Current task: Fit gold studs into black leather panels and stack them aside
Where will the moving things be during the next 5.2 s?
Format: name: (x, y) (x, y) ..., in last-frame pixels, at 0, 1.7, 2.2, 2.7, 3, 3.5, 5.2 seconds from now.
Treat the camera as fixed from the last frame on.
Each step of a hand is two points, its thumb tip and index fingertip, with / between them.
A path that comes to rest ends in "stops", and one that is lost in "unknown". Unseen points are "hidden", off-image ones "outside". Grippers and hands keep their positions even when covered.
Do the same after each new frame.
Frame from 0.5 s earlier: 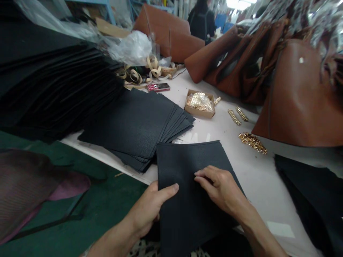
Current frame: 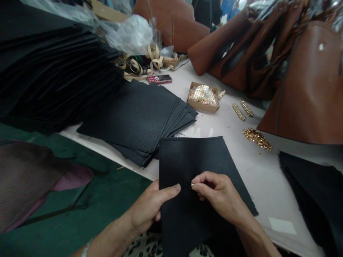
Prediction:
black leather panel: (199, 191) hidden hidden (214, 172) (215, 170) (211, 168) (217, 192)
gold stud: hidden hidden hidden hidden (225, 169) (215, 181) (202, 199)
small gold screw post: (192, 186) hidden hidden (214, 177) (215, 178) hidden hidden
right hand: (192, 184)/(192, 188) (252, 138)/(248, 137) (254, 141)/(251, 144) (256, 139)/(254, 141) (228, 166)/(225, 169) (219, 178)/(215, 182) (241, 177)/(251, 159)

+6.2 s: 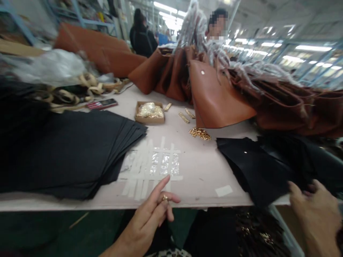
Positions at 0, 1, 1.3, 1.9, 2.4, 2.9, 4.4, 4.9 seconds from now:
black leather panel: (59, 150) (59, 150) (59, 150) (59, 150) (61, 160) (96, 203) hidden hidden

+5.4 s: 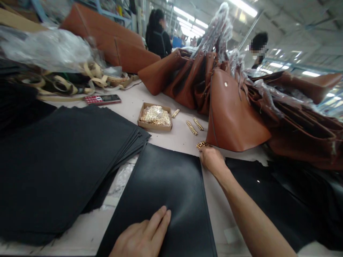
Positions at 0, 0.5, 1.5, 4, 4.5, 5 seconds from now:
black leather panel: (163, 203) (165, 206) (161, 203) (274, 222) stops
gold stud: hidden (200, 159) (175, 210) (263, 186) stops
left hand: (154, 251)/(169, 214) outside/(172, 219) (164, 251)/(170, 227) outside/(165, 213) outside/(152, 214) outside/(132, 218)
right hand: (203, 152)/(201, 152) (197, 163)/(196, 162) (169, 212)/(168, 217) unknown

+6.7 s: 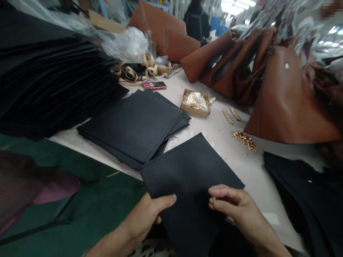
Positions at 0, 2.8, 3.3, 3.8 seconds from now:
black leather panel: (190, 193) hidden (209, 169) (209, 171)
small gold screw post: (213, 200) hidden hidden (206, 177)
right hand: (212, 203)/(210, 197) (246, 143)/(236, 139) (231, 139)/(234, 139) (252, 154)/(250, 154)

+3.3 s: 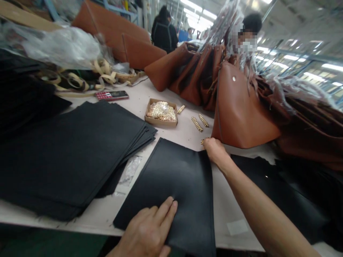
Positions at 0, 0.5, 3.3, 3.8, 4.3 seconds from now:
black leather panel: (174, 193) (177, 195) hidden (292, 196) (285, 204)
gold stud: hidden (223, 159) hidden (261, 181) (264, 180)
left hand: (162, 240)/(176, 205) (172, 245)/(177, 207) unknown
right hand: (201, 148)/(204, 147) (218, 164)/(217, 163) unknown

